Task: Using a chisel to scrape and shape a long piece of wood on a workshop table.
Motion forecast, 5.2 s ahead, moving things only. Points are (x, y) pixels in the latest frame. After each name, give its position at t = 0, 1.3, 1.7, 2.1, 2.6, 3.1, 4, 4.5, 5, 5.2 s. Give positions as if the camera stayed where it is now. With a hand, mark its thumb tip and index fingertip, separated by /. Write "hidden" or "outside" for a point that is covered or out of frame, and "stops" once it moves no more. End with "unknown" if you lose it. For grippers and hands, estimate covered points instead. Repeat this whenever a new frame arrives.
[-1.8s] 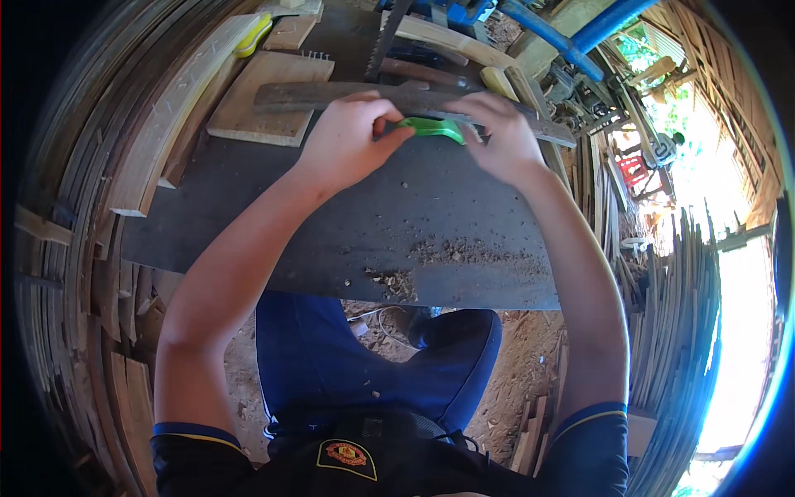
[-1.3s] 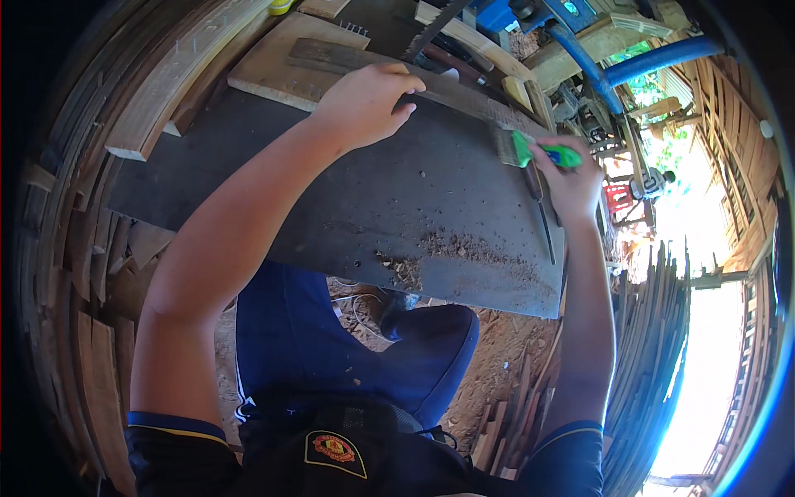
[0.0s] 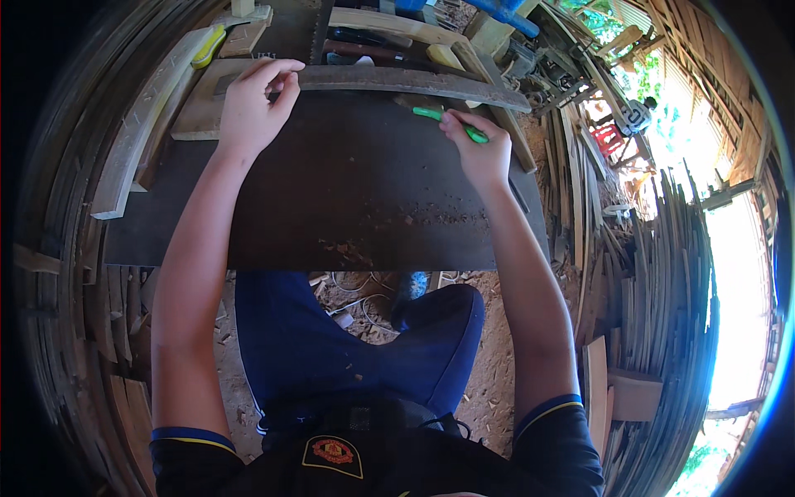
green-handled paintbrush: (437, 116) (400, 148) (451, 232) (267, 186) (345, 189) (452, 207) (583, 258) (401, 242) (578, 283) (567, 276)
left hand: (293, 77)/(299, 63) (266, 51)/(272, 49) (185, 307)/(189, 310) (268, 273)/(256, 262) (247, 202)/(259, 168) (253, 194)/(259, 158) (260, 206)/(253, 162) stops
right hand: (448, 120)/(450, 117) (428, 153)/(428, 148) (474, 229)/(474, 232) (287, 181)/(294, 170) (363, 174)/(368, 155) (449, 187)/(454, 185) (592, 244)/(595, 250) (405, 235)/(421, 228) (595, 276)/(596, 280) (575, 280)/(570, 280)

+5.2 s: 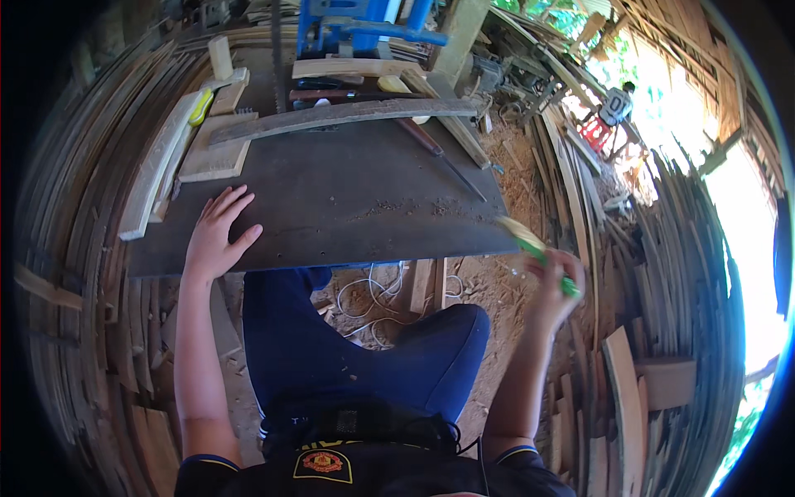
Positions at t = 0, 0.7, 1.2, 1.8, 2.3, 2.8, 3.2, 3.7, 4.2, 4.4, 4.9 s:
green-handled paintbrush: (538, 252) (529, 256) (320, 272) (539, 256) (395, 245) (435, 254) (547, 280) (402, 271) (539, 278) (366, 275) (547, 269)
right hand: (547, 254)/(542, 255) (530, 263)/(529, 259) (322, 296)/(324, 283) (545, 258)/(545, 257) (396, 269)/(399, 260) (441, 285)/(449, 275) (545, 284)/(547, 282) (411, 276)/(428, 273) (542, 282)/(543, 292) (368, 299)/(378, 296) (542, 269)/(542, 275)

